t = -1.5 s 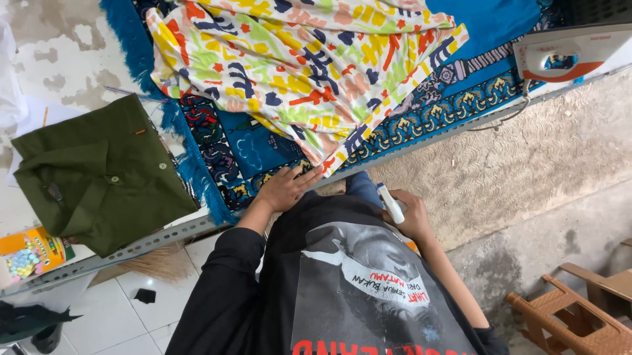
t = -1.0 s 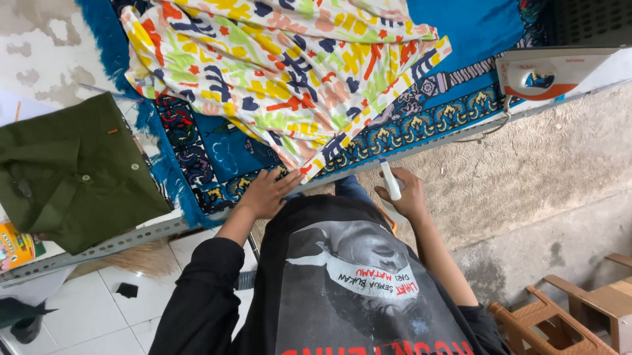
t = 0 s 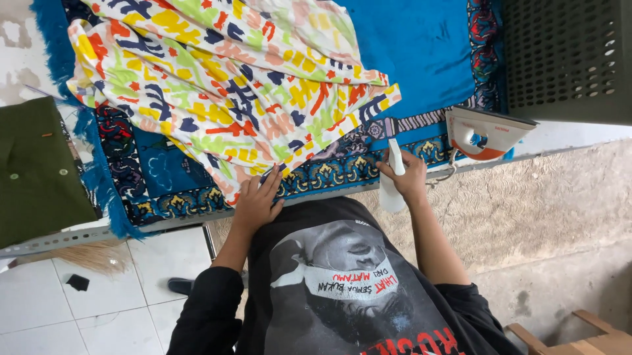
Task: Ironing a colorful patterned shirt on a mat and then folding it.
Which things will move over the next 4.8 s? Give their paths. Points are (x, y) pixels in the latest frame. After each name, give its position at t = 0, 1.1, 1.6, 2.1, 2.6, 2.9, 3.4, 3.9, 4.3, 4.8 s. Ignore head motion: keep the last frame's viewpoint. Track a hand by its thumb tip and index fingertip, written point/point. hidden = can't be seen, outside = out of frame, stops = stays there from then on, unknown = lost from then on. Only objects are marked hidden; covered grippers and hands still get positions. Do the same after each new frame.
white spray bottle: (392, 181) (519, 182) (536, 148) (542, 156) (551, 146) stops
white and orange iron: (484, 133) (484, 133) (484, 133) (484, 133) (484, 133) (484, 133) (441, 135) (354, 136) (375, 124) (385, 117)
left hand: (283, 198)/(283, 172) (288, 201)/(280, 174) (289, 203)/(280, 174) (287, 203)/(281, 175) (286, 202)/(281, 174) (285, 203)/(283, 173) (273, 197)/(275, 175) (254, 205)/(258, 183) stops
right hand: (375, 164)/(385, 157) (523, 166)/(550, 170) (549, 135)/(566, 142) (558, 139)/(571, 151) (540, 146)/(585, 159) (491, 161)/(512, 159) (456, 137)/(455, 139) (367, 129)/(368, 134) (389, 109)/(390, 116) (401, 95)/(402, 105)

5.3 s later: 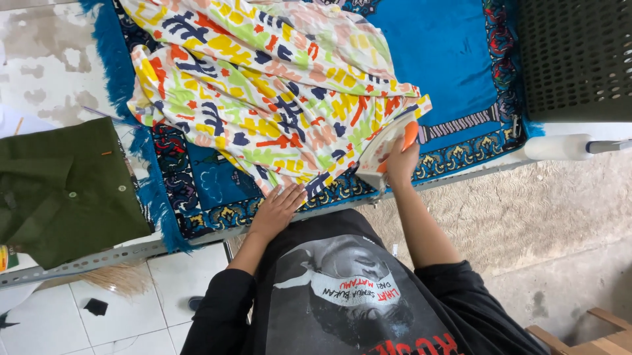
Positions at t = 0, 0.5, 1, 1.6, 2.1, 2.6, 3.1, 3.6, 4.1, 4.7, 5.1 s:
white and orange iron: (388, 148) (382, 152) (385, 151) (356, 180) (417, 129) (354, 180) (372, 161) (368, 163) (337, 186) (347, 181) (374, 160)
left hand: (296, 212)/(307, 192) (292, 213)/(303, 196) (278, 217)/(290, 205) stops
right hand: (403, 137)/(404, 143) (396, 140)/(396, 148) (399, 138)/(401, 144) (362, 175)/(362, 182) (431, 109)/(433, 120) (363, 174)/(363, 180) (384, 152)/(383, 159) (379, 153)/(378, 159) (344, 181)/(342, 190) (355, 174)/(354, 180) (386, 150)/(384, 155)

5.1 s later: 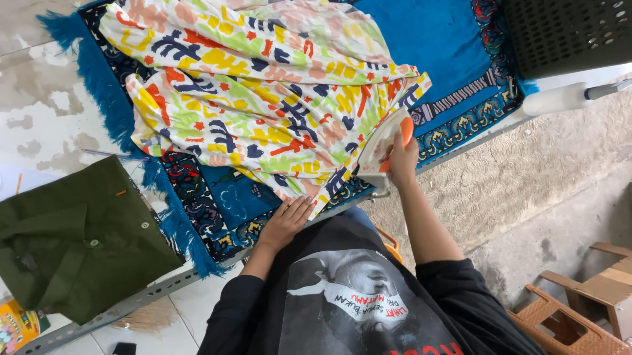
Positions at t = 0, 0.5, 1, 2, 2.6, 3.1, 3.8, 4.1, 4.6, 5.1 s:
white and orange iron: (386, 144) (395, 148) (429, 103) (409, 127) (420, 96) (403, 135) (398, 175) (386, 144) (356, 180) (338, 198)
left hand: (307, 219)/(316, 205) (309, 218)/(319, 204) (313, 221)/(318, 205) (321, 222)/(311, 204) (321, 223)/(310, 205) (321, 224)/(312, 205) (303, 239)/(310, 218) (302, 239)/(307, 220) (303, 238)/(305, 219) (290, 241)/(292, 215)
right hand: (402, 132)/(399, 138) (406, 136)/(403, 143) (449, 81)/(444, 91) (425, 107)/(422, 111) (440, 72)/(435, 80) (415, 117)/(413, 121) (402, 183)/(405, 165) (394, 156)/(380, 142) (364, 190)/(356, 182) (345, 209)/(338, 202)

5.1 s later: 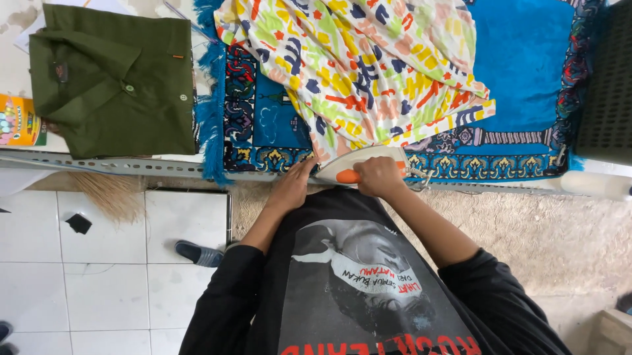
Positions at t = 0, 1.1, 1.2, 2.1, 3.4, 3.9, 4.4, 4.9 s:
white and orange iron: (361, 167) (373, 166) (364, 170) (380, 165) (602, 107) (575, 141) stops
colorful patterned shirt: (360, 69) (360, 69) (360, 69) (360, 69) (360, 69) (360, 69) (360, 69) (349, 56)
left hand: (302, 181)/(317, 158) (303, 176)/(316, 156) (299, 175)/(313, 154) (310, 175)/(330, 159) (384, 158)/(388, 146) (390, 154)/(387, 146) (400, 150)/(401, 144) (371, 148)/(364, 135)
right hand: (363, 180)/(359, 171) (372, 179)/(369, 173) (361, 183)/(359, 175) (378, 179)/(377, 173) (593, 121)/(615, 114) (549, 136)/(583, 151) (437, 143)/(456, 114) (479, 126)/(474, 115)

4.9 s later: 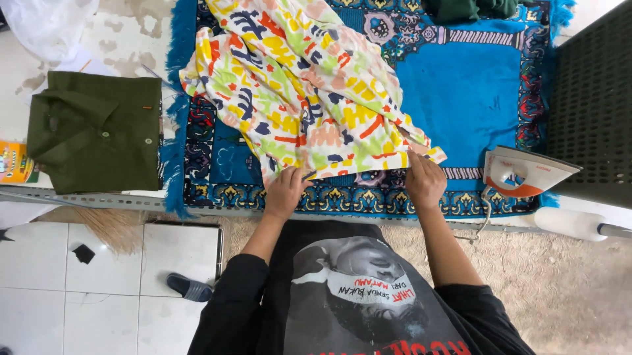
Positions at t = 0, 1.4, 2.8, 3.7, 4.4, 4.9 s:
colorful patterned shirt: (301, 99) (308, 122) (306, 108) (310, 98) (314, 101) (312, 89)
left hand: (313, 181)/(302, 169) (240, 200)/(240, 196) (287, 189)/(309, 169) (301, 170)/(303, 161) (308, 184)/(314, 178) (324, 192)/(328, 182)
right hand: (415, 160)/(408, 150) (443, 200)/(443, 201) (355, 168)/(348, 160) (345, 171)/(345, 157) (324, 178)/(323, 175) (323, 160)/(319, 164)

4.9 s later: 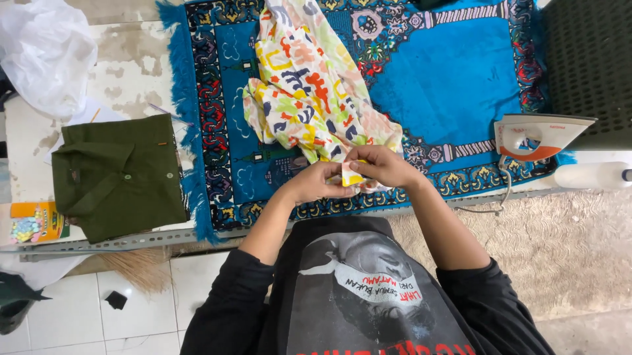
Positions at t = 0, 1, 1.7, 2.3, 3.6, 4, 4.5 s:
right hand: (349, 162)/(346, 167) (367, 183)/(366, 185) (369, 187)/(367, 190) (369, 185)/(365, 190) (361, 193)/(362, 191) stops

